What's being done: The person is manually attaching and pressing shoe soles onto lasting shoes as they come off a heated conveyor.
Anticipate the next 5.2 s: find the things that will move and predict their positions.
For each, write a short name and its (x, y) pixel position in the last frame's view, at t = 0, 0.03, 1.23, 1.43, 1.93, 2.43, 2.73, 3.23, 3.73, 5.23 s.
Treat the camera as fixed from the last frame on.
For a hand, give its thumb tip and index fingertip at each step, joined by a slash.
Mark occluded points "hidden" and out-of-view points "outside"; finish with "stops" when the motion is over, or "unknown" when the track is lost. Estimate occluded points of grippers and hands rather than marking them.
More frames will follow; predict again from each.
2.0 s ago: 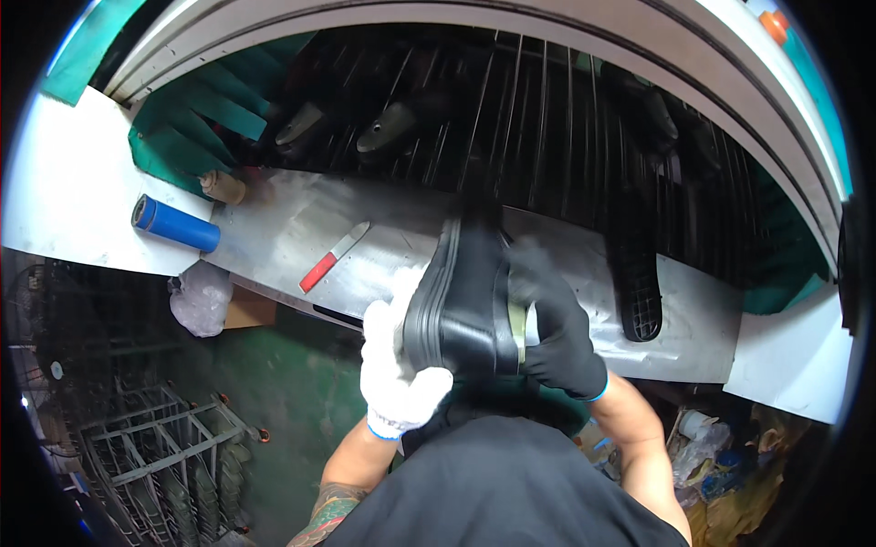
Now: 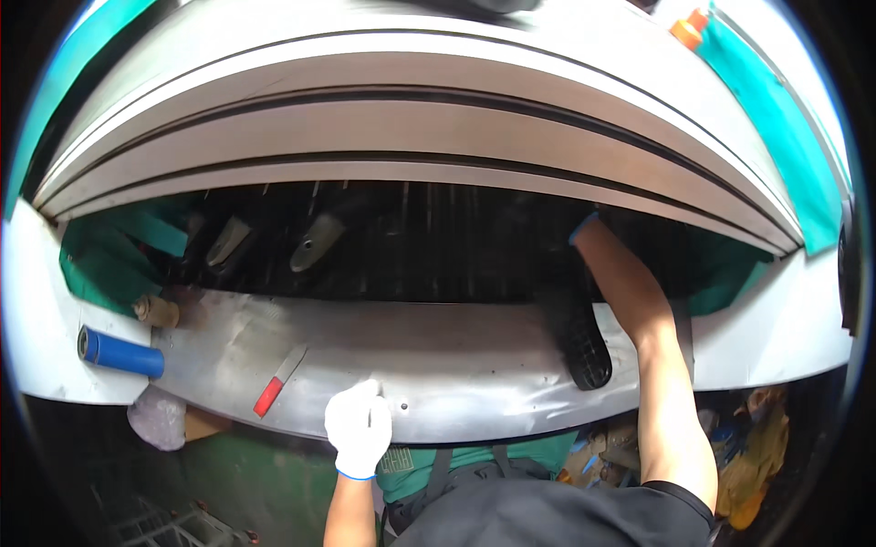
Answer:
black leather shoe on a green last: (326, 237) (326, 237) (320, 227) (325, 213) (334, 421) (374, 449) (418, 441) (437, 454) (429, 452) (434, 445)
black rubber sole: hidden hidden (466, 300) (437, 336) (426, 335) (418, 378) (420, 378) (406, 376) (397, 367) (400, 399)
left hand: (365, 405)/(364, 394) (369, 404)/(368, 393) (306, 268)/(294, 221) (314, 247)/(310, 218) (324, 469)/(361, 418) (414, 483)/(323, 461) (422, 472)/(355, 441) (423, 474)/(355, 443) (433, 494)/(350, 452) (397, 463)/(385, 444)
right hand: (573, 272)/(580, 237) (580, 271)/(587, 238) (499, 368)/(494, 346) (468, 435)/(453, 413) (421, 262)/(414, 245) (446, 410)/(410, 297) (466, 456)/(417, 351) (463, 456)/(418, 377) (457, 461)/(390, 344) (436, 461)/(398, 388)

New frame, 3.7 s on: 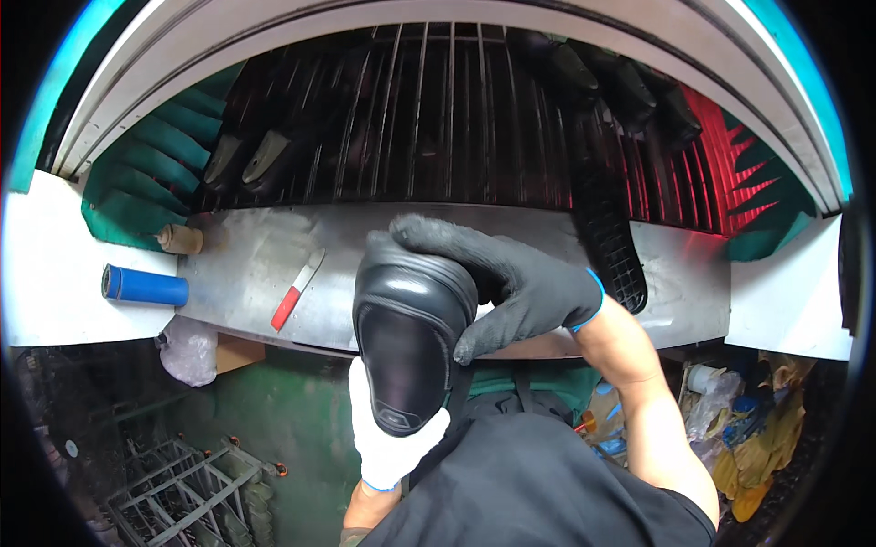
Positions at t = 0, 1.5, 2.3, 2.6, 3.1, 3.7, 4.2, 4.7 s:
black leather shoe on a green last: (409, 342) (427, 357) (443, 299) (442, 278) (422, 301) (412, 313) (317, 327) (385, 282)
black rubber sole: (415, 260) (421, 302) (413, 293) (405, 264) (343, 293) (348, 302) (301, 305) (377, 283)
left hand: (445, 418)/(363, 359) (408, 374)/(394, 348) (410, 366)/(375, 327) (435, 337)/(363, 248) (270, 283)/(285, 203) (314, 299)/(313, 191) (278, 294)/(300, 189) (364, 267)/(350, 218)
right hand: (459, 372)/(394, 220) (451, 378)/(426, 295) (499, 254)/(495, 216) (451, 280)/(439, 203) (441, 332)/(421, 197) (430, 349)/(419, 217) (369, 351)/(362, 244) (407, 289)/(390, 209)

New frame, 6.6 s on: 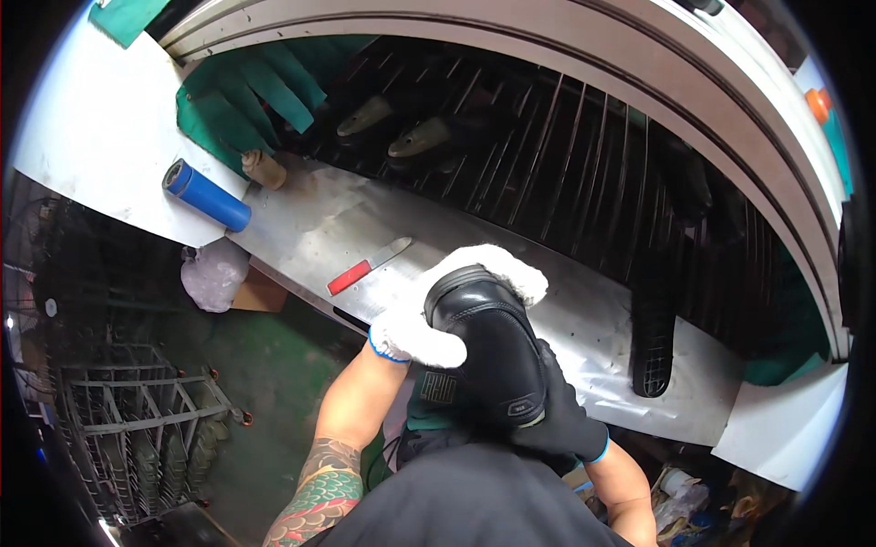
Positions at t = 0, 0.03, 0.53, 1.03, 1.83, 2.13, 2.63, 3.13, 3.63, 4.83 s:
black leather shoe on a green last: (490, 349) (492, 348) (501, 339) (494, 337) (548, 387) (492, 367) (516, 327) (558, 298) hidden (643, 148)
black leather shoe on a green last: (438, 137) (438, 137) (438, 137) (438, 137) (438, 137) (438, 137) (438, 137) (438, 137) (438, 137) (467, 144)
black rubber sole: (445, 287) (448, 286) (449, 280) (420, 301) (518, 446) (433, 317) (472, 325) (528, 308) hidden hidden
left hand: (458, 367)/(507, 247) (467, 358)/(500, 235) (493, 341)/(440, 228) (478, 355)/(370, 269) (504, 425)/(475, 418) (419, 385)/(415, 308) (460, 259)/(471, 235) (453, 300)/(455, 301) (467, 327)/(465, 328) (443, 153)/(450, 147)
right hand: (509, 435)/(530, 343) (511, 434)/(533, 342) (518, 428)/(538, 334) (534, 399)/(543, 318) (538, 293)/(521, 301) (520, 380)/(532, 318) (517, 409)/(516, 327) (577, 334)/(570, 291) (610, 237)/(612, 207) (608, 352)/(606, 341)

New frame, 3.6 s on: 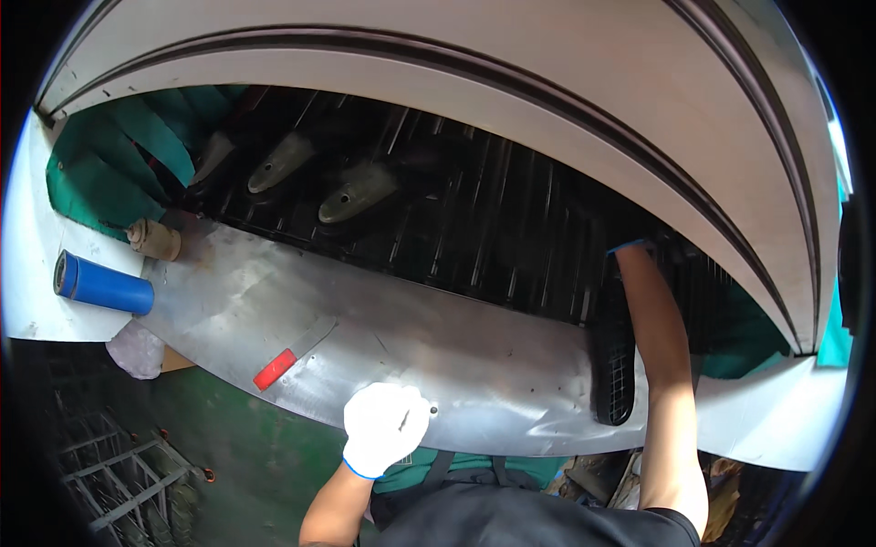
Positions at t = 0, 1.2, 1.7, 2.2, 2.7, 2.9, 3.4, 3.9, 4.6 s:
black leather shoe on a green last: (376, 187) (399, 184) (306, 442) (317, 435) (442, 445) (467, 458) (462, 461) (460, 461) (411, 436)
black rubber sole: (612, 356) (612, 356) (566, 371) (487, 387) (548, 423) (549, 418) (495, 400) (493, 401) (448, 407)
left hand: (423, 402)/(422, 406) (374, 201)/(381, 185) (310, 493)/(366, 446) (405, 500)/(314, 431) (443, 489)/(392, 442) (440, 487)/(396, 444) (436, 490)/(387, 441) (442, 498)/(378, 442) (436, 520)/(406, 438)
right hand: (577, 286)/(579, 249) (574, 396)/(571, 383) (600, 294)/(588, 275) (539, 332)/(526, 294) (532, 496)/(559, 402) (532, 494)/(550, 404) (526, 497)/(550, 432) (524, 500)/(532, 418) (461, 479)/(465, 365)

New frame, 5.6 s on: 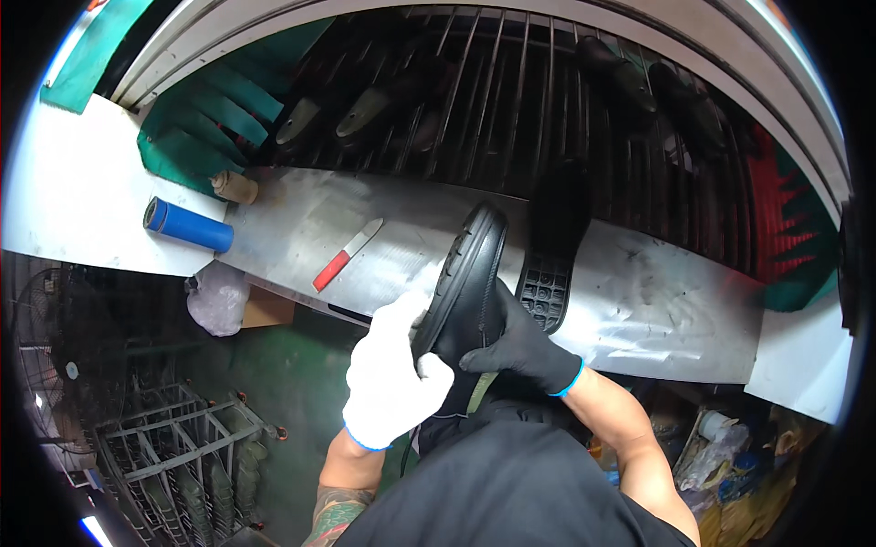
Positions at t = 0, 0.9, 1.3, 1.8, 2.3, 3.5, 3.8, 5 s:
black leather shoe on a green last: (472, 312) (396, 320) (403, 305) (516, 241) (500, 262) (415, 274) (464, 248) (528, 268)
black rubber sole: (450, 287) (325, 266) (391, 242) (466, 235) (404, 263) (370, 290) (416, 253) (489, 277)
left hand: (431, 352)/(414, 297) (387, 332)/(232, 261) (352, 316)/(289, 265) (459, 315)/(410, 235) (345, 268)/(358, 159) (354, 239)/(372, 205) (403, 249)/(380, 179) (468, 339)/(462, 300)
right hand: (460, 367)/(462, 270) (479, 312)/(452, 289) (537, 271)/(502, 264) (517, 255)/(521, 172) (486, 312)/(481, 176) (422, 302)/(435, 198) (456, 281)/(470, 174) (540, 363)/(540, 282)

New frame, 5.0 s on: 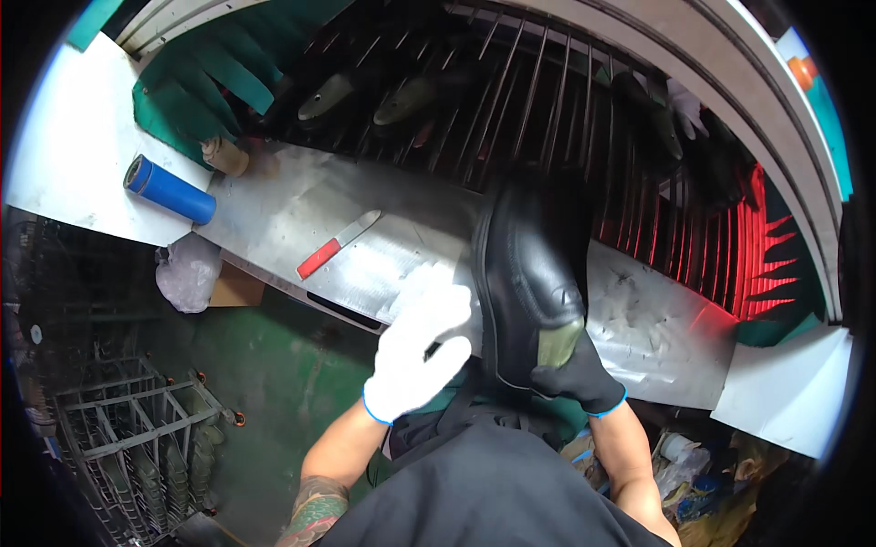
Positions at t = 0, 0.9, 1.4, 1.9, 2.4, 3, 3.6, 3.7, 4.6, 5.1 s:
black leather shoe on a green last: (534, 280) (507, 309) (501, 285) (609, 105) (609, 105) (609, 105) hidden hidden hidden hidden
black leather shoe on a green last: (419, 98) (419, 98) (419, 98) (419, 98) (419, 98) (440, 82) (390, 284) (392, 300) (578, 301) (606, 282)
black rubber sole: (485, 284) (434, 275) (442, 243) hidden hidden hidden hidden hidden hidden hidden
black rubber sole: (568, 254) (568, 254) (568, 254) (568, 254) (568, 254) (559, 262) (482, 232) (485, 240) (481, 238) (472, 235)
left hand: (460, 345)/(459, 305) (478, 305)/(426, 201) (445, 275)/(434, 210) (428, 298)/(431, 278) (421, 282)/(421, 259) (426, 119)/(423, 102) (402, 374)/(404, 300) (417, 387)/(380, 306) (439, 376)/(384, 309) (450, 392)/(387, 309)
right hand: (528, 374)/(534, 295) (526, 405)/(523, 304) (532, 397)/(516, 290) (613, 174)/(601, 153) (552, 164)/(550, 151) (549, 198)/(546, 184) (525, 217)/(523, 183) (523, 223)/(511, 189) (520, 344)/(506, 209) (507, 349)/(478, 182)

